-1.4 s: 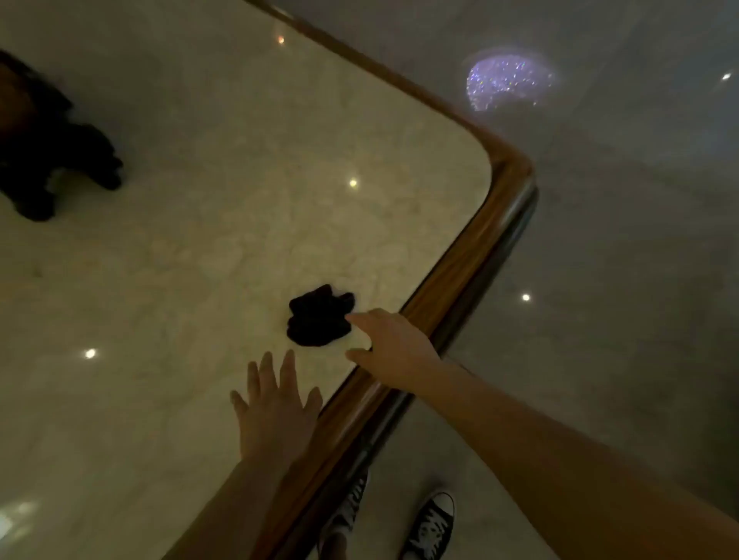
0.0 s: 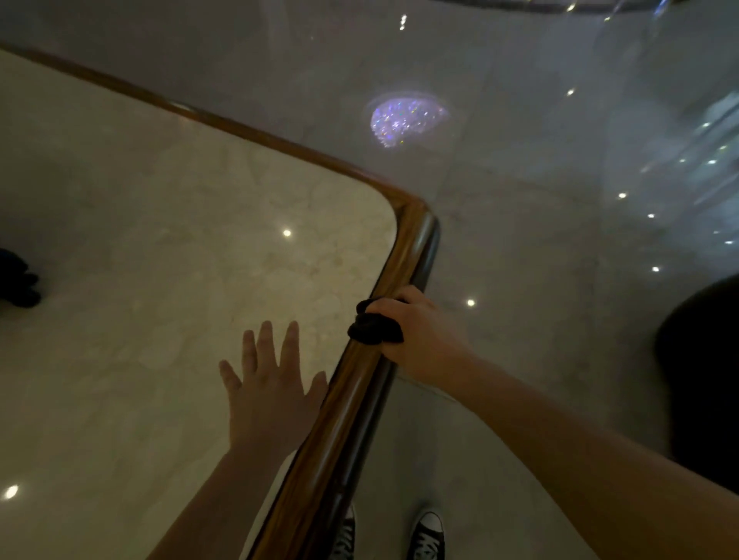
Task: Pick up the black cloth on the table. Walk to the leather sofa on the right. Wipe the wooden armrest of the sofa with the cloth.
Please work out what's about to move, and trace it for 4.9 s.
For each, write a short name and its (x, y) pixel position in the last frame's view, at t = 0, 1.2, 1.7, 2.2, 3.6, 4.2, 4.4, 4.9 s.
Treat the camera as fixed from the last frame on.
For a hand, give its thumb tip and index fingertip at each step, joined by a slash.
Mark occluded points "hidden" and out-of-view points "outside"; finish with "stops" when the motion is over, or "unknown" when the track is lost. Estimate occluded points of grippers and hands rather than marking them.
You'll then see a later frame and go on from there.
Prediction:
black cloth: (376, 323) outside hidden hidden hidden outside outside outside
left hand: (321, 368)/(288, 321) outside outside unknown
right hand: (379, 342)/(366, 309) outside unknown

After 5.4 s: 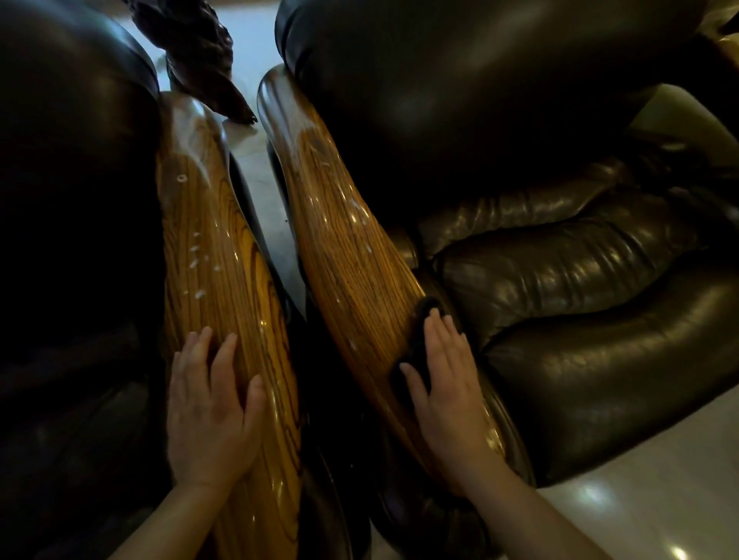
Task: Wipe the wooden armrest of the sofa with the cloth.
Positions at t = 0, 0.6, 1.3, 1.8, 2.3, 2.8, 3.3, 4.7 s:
black cloth: (425, 343) (415, 356) (403, 314) (373, 267) (371, 288) (372, 272) (368, 273) (339, 243)
left hand: (255, 380)/(228, 339) (253, 380)/(227, 340) (254, 345)/(226, 315) (252, 347)/(230, 316) (252, 349)/(233, 317) (254, 347)/(232, 318) (253, 348)/(233, 316) (250, 351)/(232, 317)
right hand: (409, 363)/(431, 318) (397, 391)/(391, 347) (371, 330)/(383, 295) (356, 283)/(358, 253) (349, 324)/(338, 293) (349, 299)/(343, 269) (347, 303)/(339, 269) (328, 266)/(314, 235)

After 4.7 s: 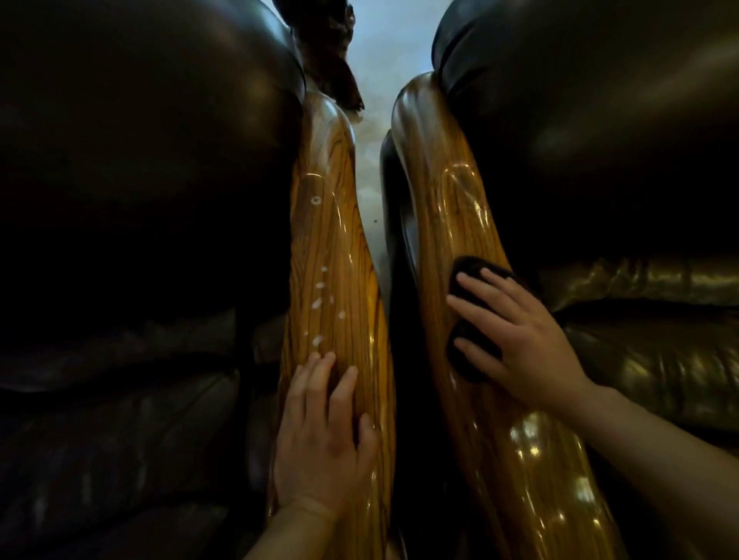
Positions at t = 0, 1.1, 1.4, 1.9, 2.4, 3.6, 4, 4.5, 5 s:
black cloth: (478, 314) (437, 233) (423, 141) (437, 151) (457, 221) (567, 537) outside (369, 512) (326, 434)
left hand: (361, 416)/(347, 370) (367, 412)/(348, 367) (371, 393)/(349, 361) (372, 401)/(351, 365) (364, 413)/(347, 366) (365, 429)/(348, 380) (339, 542)/(325, 488) (319, 517)/(301, 475) (319, 518)/(305, 477)
right hand: (460, 338)/(448, 295) (420, 252)/(409, 232) (401, 177)/(402, 147) (407, 184)/(421, 134) (406, 265)/(431, 192) outside/(553, 513) outside (348, 534)/(336, 478) (317, 480)/(298, 422)

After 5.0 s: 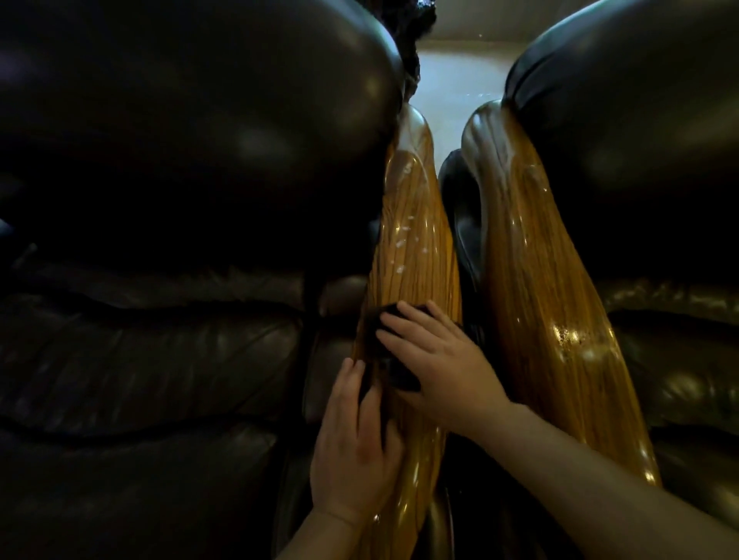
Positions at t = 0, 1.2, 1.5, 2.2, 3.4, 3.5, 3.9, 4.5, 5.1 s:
black cloth: (404, 342) (428, 263) (417, 283) (426, 228) (418, 225) (417, 205) (417, 206) (437, 171) (403, 150)
left hand: (387, 418)/(376, 384) (394, 361)/(392, 334) (397, 364)/(393, 339) (419, 294)/(406, 274) stops
right hand: (392, 378)/(380, 329) (421, 279)/(421, 241) (407, 310)/(406, 265) (414, 245)/(419, 199) (412, 241)/(401, 205) (408, 213)/(414, 173) (410, 220)/(405, 186) (429, 143)/(420, 123) (380, 178)/(390, 143)

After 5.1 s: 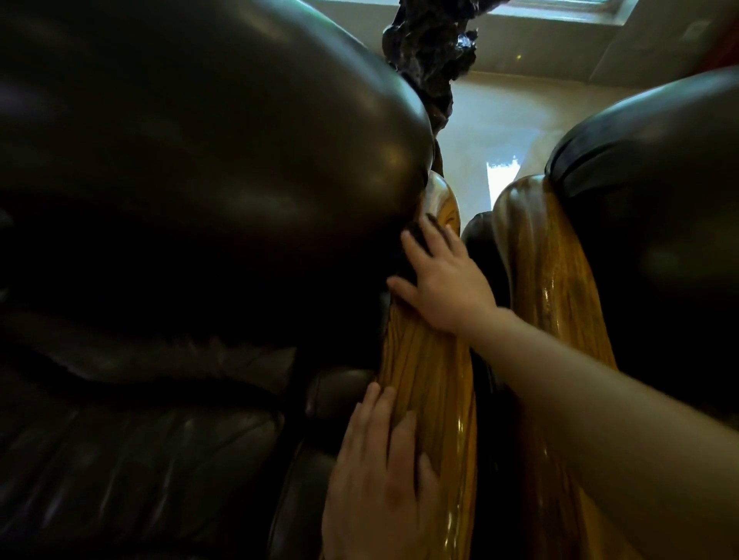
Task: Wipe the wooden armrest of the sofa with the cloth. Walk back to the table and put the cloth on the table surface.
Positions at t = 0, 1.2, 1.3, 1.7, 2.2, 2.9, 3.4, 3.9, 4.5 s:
black cloth: (423, 245) (410, 306) (402, 304) (393, 320) (379, 400) outside outside outside hidden
left hand: (422, 455)/(413, 419) (434, 465)/(410, 421) (435, 465)/(410, 419) (430, 460)/(409, 419) outside/(349, 536) outside outside unknown
right hand: (391, 278)/(408, 231) (381, 344)/(391, 286) (385, 337)/(386, 288) (399, 338)/(382, 312) (382, 430)/(367, 392) outside outside outside unknown

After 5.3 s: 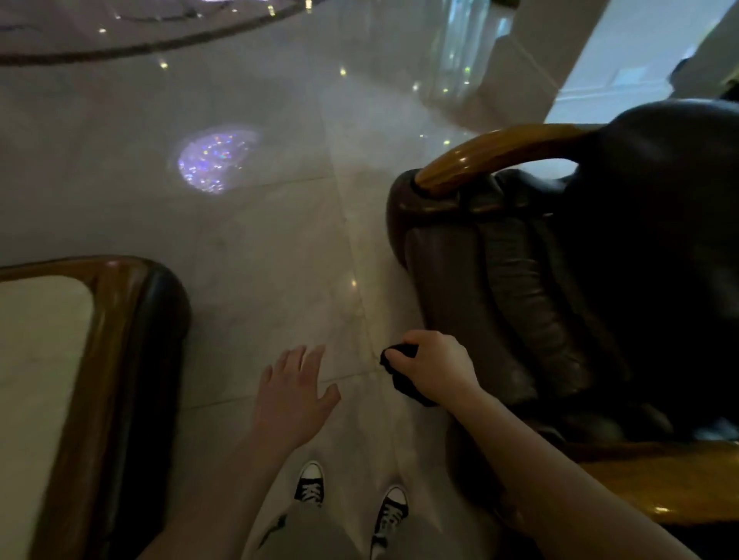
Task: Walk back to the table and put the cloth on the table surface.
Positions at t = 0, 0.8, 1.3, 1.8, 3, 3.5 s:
black cloth: (406, 372) (185, 401) (89, 406) outside outside outside
left hand: (335, 382)/(318, 344) (104, 446)/(87, 422) outside outside outside outside
right hand: (388, 348)/(399, 360) (162, 384)/(171, 394) (58, 398)/(76, 405) outside outside outside

